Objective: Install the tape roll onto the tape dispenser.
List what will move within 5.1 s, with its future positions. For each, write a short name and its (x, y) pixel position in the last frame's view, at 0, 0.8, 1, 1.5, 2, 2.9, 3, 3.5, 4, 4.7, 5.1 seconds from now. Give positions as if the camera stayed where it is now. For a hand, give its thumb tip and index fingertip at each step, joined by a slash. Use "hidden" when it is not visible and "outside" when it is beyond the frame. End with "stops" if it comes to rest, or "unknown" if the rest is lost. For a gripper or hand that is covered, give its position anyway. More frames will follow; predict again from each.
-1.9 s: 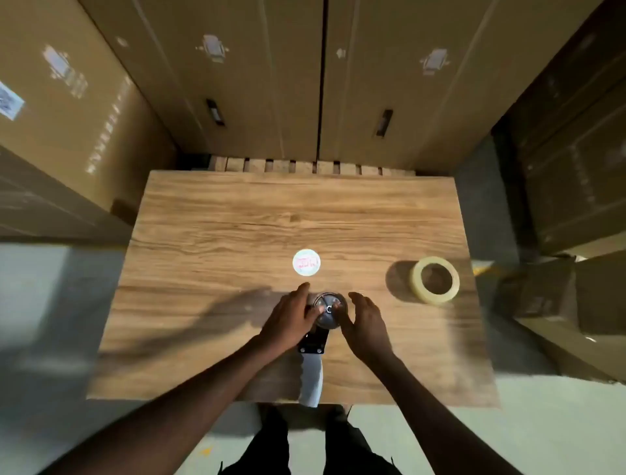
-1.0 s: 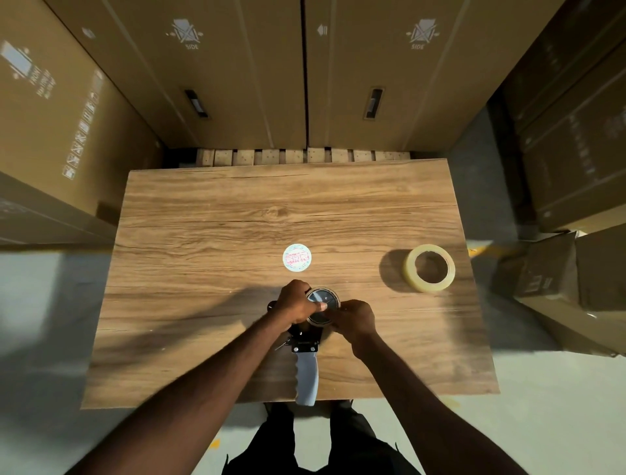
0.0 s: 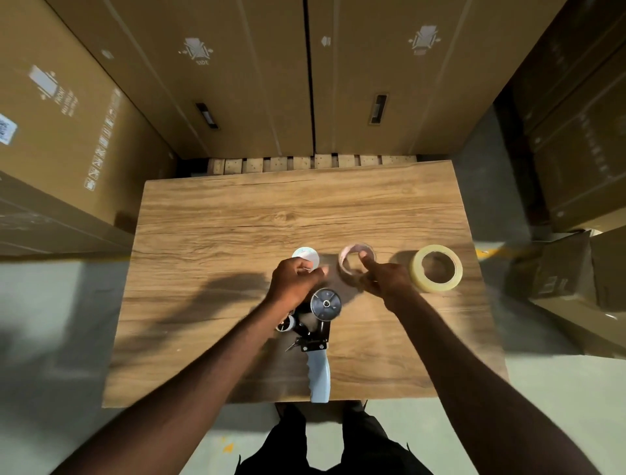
clear yellowish tape roll: (436, 268) (436, 269) (435, 269) (435, 269) (380, 267) (330, 299) (332, 299) (331, 302) stops
left hand: (328, 270)/(314, 271) (282, 355)/(285, 357) (286, 351)/(285, 356) (279, 352)/(281, 356) (306, 308)/(303, 311) (321, 292)/(316, 281) (322, 290)/(316, 279) (321, 292)/(312, 283) (319, 292)/(311, 281) (312, 309)/(308, 286) (312, 295)/(304, 297)
right hand: (361, 256)/(364, 276) (449, 267)/(455, 273) (433, 259)/(464, 261) (440, 259)/(447, 261) (392, 279)/(398, 289) (342, 304)/(348, 305) (345, 303)/(352, 310) (348, 301)/(347, 311) (347, 295)/(345, 304) (344, 300)/(343, 295) (346, 302)/(344, 297)

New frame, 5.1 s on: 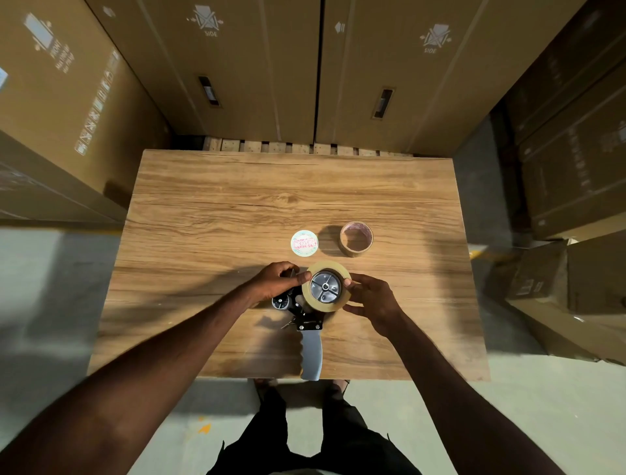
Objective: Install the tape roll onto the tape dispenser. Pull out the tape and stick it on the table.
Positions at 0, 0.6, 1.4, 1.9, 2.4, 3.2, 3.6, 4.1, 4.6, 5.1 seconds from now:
left hand: (313, 275)/(303, 278) (309, 275)/(298, 281) (314, 283)/(306, 273) (309, 249)/(313, 270) (303, 235)/(300, 238) (293, 300)/(292, 301) (305, 310)/(297, 301) (298, 307)/(291, 313) (298, 311)/(289, 285) (298, 308)/(287, 274)
right hand: (345, 284)/(342, 281) (344, 283)/(343, 282) (343, 286)/(344, 285) (344, 286)/(346, 286) (342, 285)/(343, 285) (342, 282)/(344, 285) (342, 283)/(343, 283) (341, 283)/(346, 283) (342, 284)/(347, 285) (328, 305)/(348, 314)

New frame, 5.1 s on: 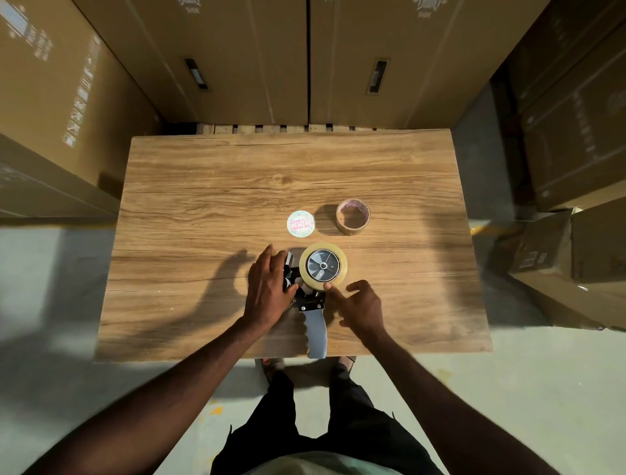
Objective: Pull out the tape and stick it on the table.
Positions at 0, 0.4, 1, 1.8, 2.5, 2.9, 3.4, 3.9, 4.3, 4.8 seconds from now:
left hand: (297, 288)/(284, 255) (295, 287)/(284, 252) (291, 286)/(292, 284) (279, 300)/(279, 306) (249, 304)/(248, 305) (240, 304)/(242, 304) (238, 297)/(237, 298) (237, 290)/(235, 293) (247, 292)/(243, 293) (249, 292)/(245, 295)
right hand: (327, 283)/(347, 292) (292, 338)/(315, 325) (304, 332)/(313, 325) (298, 332)/(303, 340) (294, 330)/(299, 341) (298, 335)/(306, 339) (308, 337)/(319, 334) (307, 317)/(328, 302) (301, 318)/(339, 294) (303, 310)/(341, 295)

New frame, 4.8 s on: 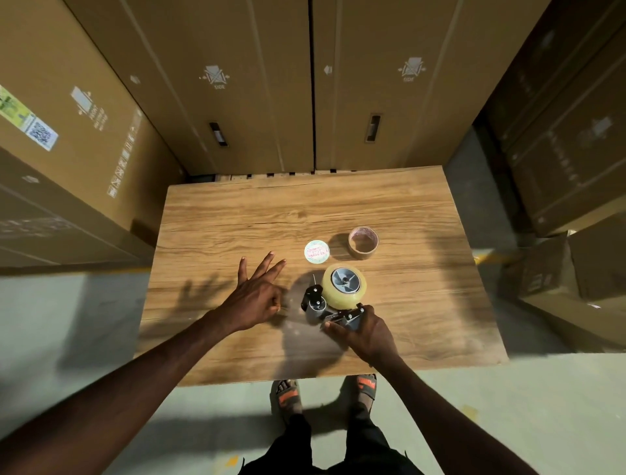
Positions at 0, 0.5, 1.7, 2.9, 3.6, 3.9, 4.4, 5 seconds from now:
black tape dispenser with grey handle: (336, 311) (341, 305) (368, 289) (360, 288) (357, 286) (382, 282) (389, 286) (361, 316)
clear yellowish tape roll: (344, 285) (348, 281) (376, 267) (384, 256) (382, 257) (417, 247) (422, 253) (364, 294)
left hand: (277, 310)/(273, 312) (284, 291)/(282, 293) (313, 268)/(314, 277) (299, 267)/(301, 267) (309, 248)/(302, 252) (325, 245)/(315, 245) (331, 254)/(322, 253) (308, 268)/(300, 268)
right hand: (326, 321)/(359, 312) (331, 309)/(353, 311) (362, 291)/(362, 310) (356, 309)/(379, 272) (363, 309)/(364, 290) (372, 308)/(381, 290) (384, 308)/(395, 286) (371, 332)/(374, 310)

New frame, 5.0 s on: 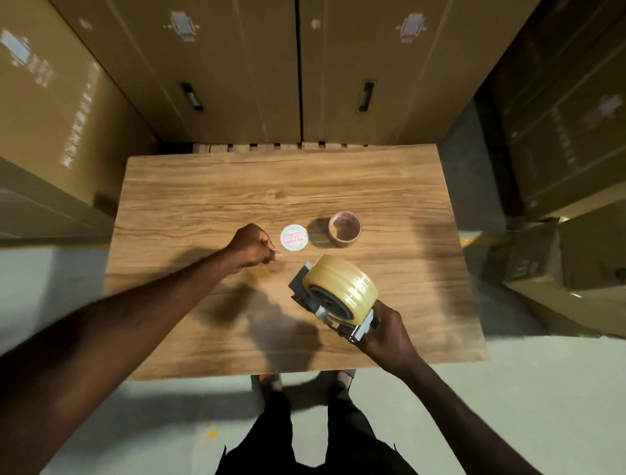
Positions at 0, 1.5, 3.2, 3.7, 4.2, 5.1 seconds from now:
black tape dispenser with grey handle: (335, 314) (318, 318) hidden hidden (372, 414) (398, 411)
clear yellowish tape roll: (340, 290) (331, 293) hidden hidden (392, 385) (427, 379)
left hand: (281, 259)/(272, 259) (274, 262)/(263, 236) unknown
right hand: (346, 332)/(350, 308) (332, 340)/(332, 315) unknown

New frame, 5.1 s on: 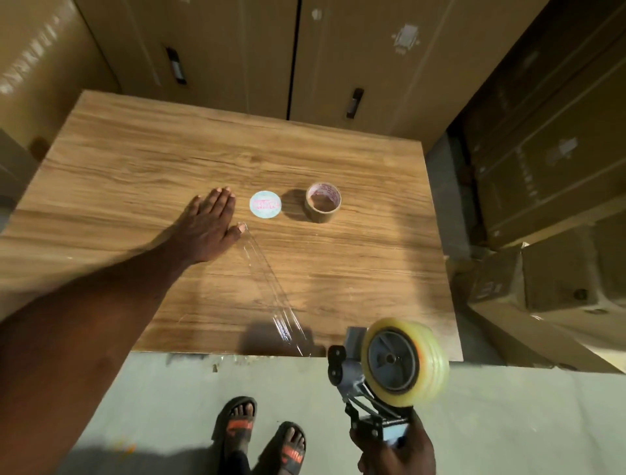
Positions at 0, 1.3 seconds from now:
black tape dispenser with grey handle: (367, 400) (298, 271)
clear yellowish tape roll: (404, 361) (265, 274)
right hand: (344, 442)/(356, 404) (306, 311)/(323, 258)

